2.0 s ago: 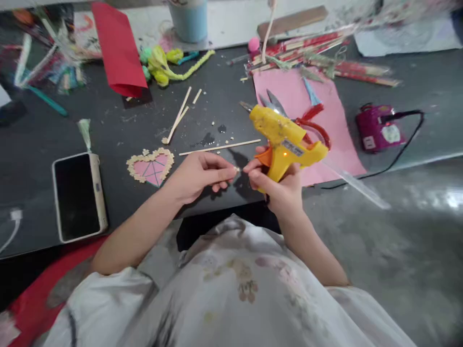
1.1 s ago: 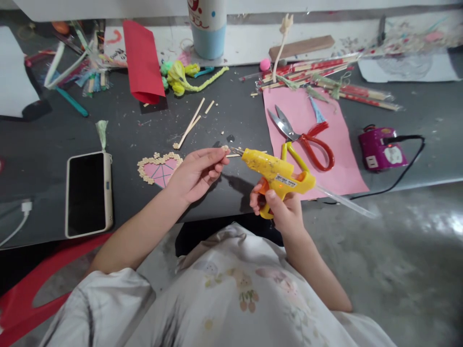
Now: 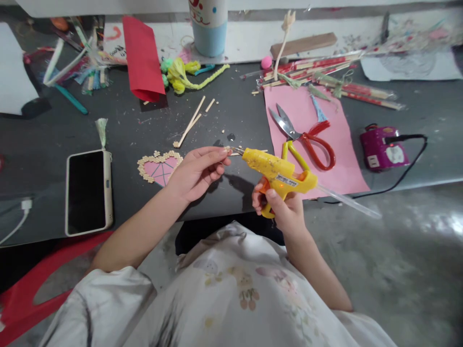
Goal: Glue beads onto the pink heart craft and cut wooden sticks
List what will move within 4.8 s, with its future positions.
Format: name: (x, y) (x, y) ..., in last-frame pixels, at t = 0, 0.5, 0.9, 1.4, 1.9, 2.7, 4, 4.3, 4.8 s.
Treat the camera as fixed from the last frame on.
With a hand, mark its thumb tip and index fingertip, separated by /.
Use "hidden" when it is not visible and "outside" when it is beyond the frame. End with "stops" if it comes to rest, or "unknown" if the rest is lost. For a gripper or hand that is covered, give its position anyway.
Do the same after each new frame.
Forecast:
yellow hot glue gun: (278, 173) (277, 174) (279, 174) (286, 171) (277, 146) (294, 155) stops
small wooden bead cluster: (229, 148) (227, 149) (228, 150) (224, 146) (214, 137) (212, 137) (221, 144) (221, 145) (226, 149)
left hand: (230, 152)/(230, 154) (230, 152)/(228, 155) (232, 153)/(228, 156) (226, 148)/(225, 150) (218, 138)/(215, 141) (215, 136)/(213, 140) (225, 146)/(224, 148) (224, 146)/(225, 150) (229, 150)/(225, 153)
right hand: (266, 189)/(258, 190) (266, 190)/(258, 191) (268, 189)/(259, 192) (274, 188)/(261, 186) (286, 155)/(287, 146) (228, 157)/(231, 161) (231, 142)/(227, 148) (231, 141)/(226, 148) (233, 147)/(227, 145)

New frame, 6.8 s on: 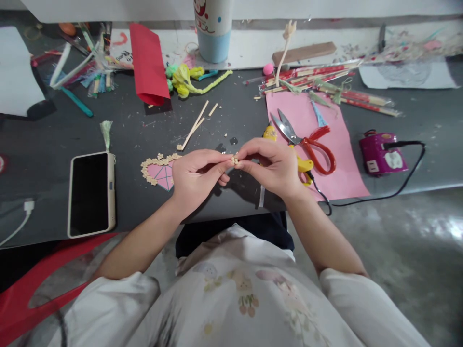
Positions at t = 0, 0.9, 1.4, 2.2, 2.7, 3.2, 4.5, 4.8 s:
yellow hot glue gun: (295, 160) (295, 160) (295, 160) (295, 160) (295, 160) (295, 160) (316, 137) (313, 164)
small wooden bead cluster: (235, 160) (234, 158) (237, 163) (237, 164) (236, 162) (236, 161) (226, 152) (227, 152)
left hand: (236, 160)/(234, 160) (238, 158)/(233, 161) (241, 164)/(235, 166) (241, 164)/(235, 167) (238, 162)/(233, 165) (241, 162)/(234, 165) (228, 152)/(224, 155) (231, 152)/(226, 155)
right hand: (234, 166)/(237, 163) (237, 161)/(236, 159) (239, 166)/(234, 163) (239, 167)/(235, 165) (239, 164)/(237, 165) (247, 168)/(242, 162) (309, 154)/(296, 158) (308, 179)/(286, 174)

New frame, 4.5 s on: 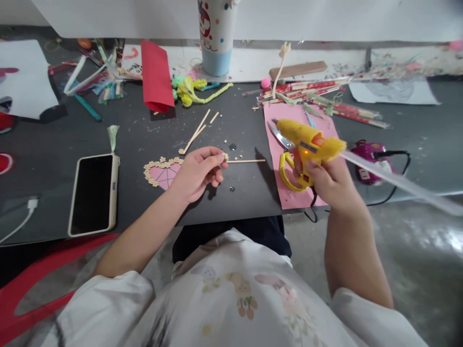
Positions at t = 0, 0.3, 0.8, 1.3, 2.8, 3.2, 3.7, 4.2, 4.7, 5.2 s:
yellow hot glue gun: (307, 145) (304, 168) (290, 173) (290, 173) (310, 167) (309, 150) (299, 153) stops
small wooden bead cluster: (226, 156) (226, 156) (230, 158) (230, 160) (222, 150) (219, 148) (222, 150) (223, 153) (225, 153) (229, 157)
left hand: (227, 156)/(223, 159) (230, 156)/(225, 159) (235, 160)/(230, 163) (237, 160)/(231, 163) (228, 151)/(221, 155) (221, 149)/(218, 154) (224, 151)/(221, 155) (227, 153)/(223, 158) (227, 153)/(223, 158) (234, 158)/(228, 163)
right hand: (302, 160)/(291, 163) (301, 182)/(281, 178) (288, 187)/(273, 189) (288, 188)/(273, 191) (303, 181)/(283, 180) (308, 165)/(317, 152) (294, 159)/(292, 150) (249, 154)/(241, 157) (246, 152)/(240, 157) (242, 153)/(236, 158)

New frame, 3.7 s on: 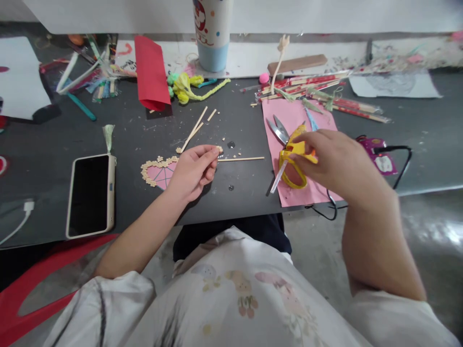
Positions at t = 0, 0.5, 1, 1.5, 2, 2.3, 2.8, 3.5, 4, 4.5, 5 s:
small wooden bead cluster: (220, 148) (221, 151) (222, 151) (227, 156) (229, 157) (229, 158) (230, 157) (233, 169) (233, 171) (232, 161) (233, 162)
left hand: (221, 149)/(219, 154) (225, 152)/(221, 157) (225, 151)/(221, 157) (232, 157)/(226, 161) (232, 157)/(226, 162) (232, 160)/(226, 162) (231, 159)/(224, 162) (229, 173)/(233, 169) (230, 175)/(230, 171) (233, 163)/(228, 164) (233, 165)/(231, 160)
right hand: (293, 156)/(291, 147) (248, 151)/(240, 155) (244, 150)/(239, 155) (240, 151)/(234, 156) (238, 156)/(230, 160) (237, 154)/(234, 161) (238, 156)/(236, 159) (237, 172)/(238, 169) (238, 173)/(237, 172) (238, 164)/(235, 164) (238, 166)/(237, 167)

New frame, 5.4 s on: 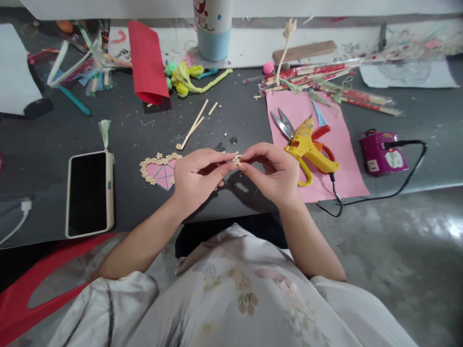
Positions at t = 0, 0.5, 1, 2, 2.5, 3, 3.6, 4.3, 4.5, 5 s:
small wooden bead cluster: (237, 161) (237, 166) (236, 162) (235, 160) (236, 160) (236, 162) (236, 163) (228, 152) (228, 151) (236, 159)
left hand: (237, 165)/(237, 158) (235, 168)/(242, 167) (237, 165)/(234, 160) (232, 161)/(233, 159) (240, 159)/(234, 162) (241, 161)/(234, 164) (239, 162)/(232, 165) (232, 154)/(226, 156) (232, 152)/(224, 155) (239, 161)/(234, 159)
right hand: (240, 165)/(240, 161) (240, 168)/(235, 163) (239, 166)/(234, 161) (234, 164)/(233, 158) (238, 162)/(235, 158) (238, 163)/(235, 162) (238, 165)/(235, 163) (257, 161)/(251, 154) (266, 159)/(262, 156) (241, 163)/(239, 160)

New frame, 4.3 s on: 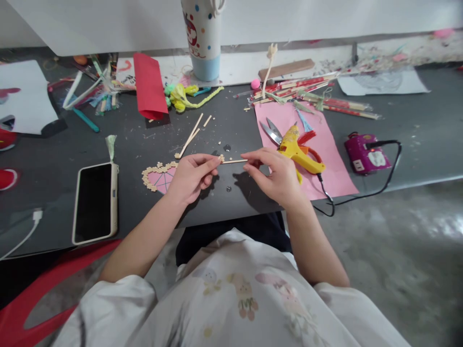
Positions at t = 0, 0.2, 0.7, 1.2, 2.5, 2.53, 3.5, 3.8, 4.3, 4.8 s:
small wooden bead cluster: (221, 158) (221, 157) (228, 164) (230, 165) (228, 166) (228, 166) (219, 153) (221, 155) (222, 157) (224, 159)
left hand: (224, 159)/(220, 162) (224, 158)/(218, 161) (230, 165)/(227, 164) (233, 169)/(230, 167) (232, 168)/(226, 171) (232, 168)/(226, 171) (221, 155)/(219, 157) (223, 158)/(218, 160) (224, 160)/(218, 163) (226, 161)/(220, 165)
right hand: (248, 165)/(242, 159) (256, 163)/(252, 160) (233, 167)/(231, 165) (229, 168)/(232, 168) (231, 167)/(230, 167) (231, 167)/(230, 167) (259, 169)/(257, 169) (290, 161)/(295, 146) (294, 161)/(299, 148) (296, 160)/(303, 144)

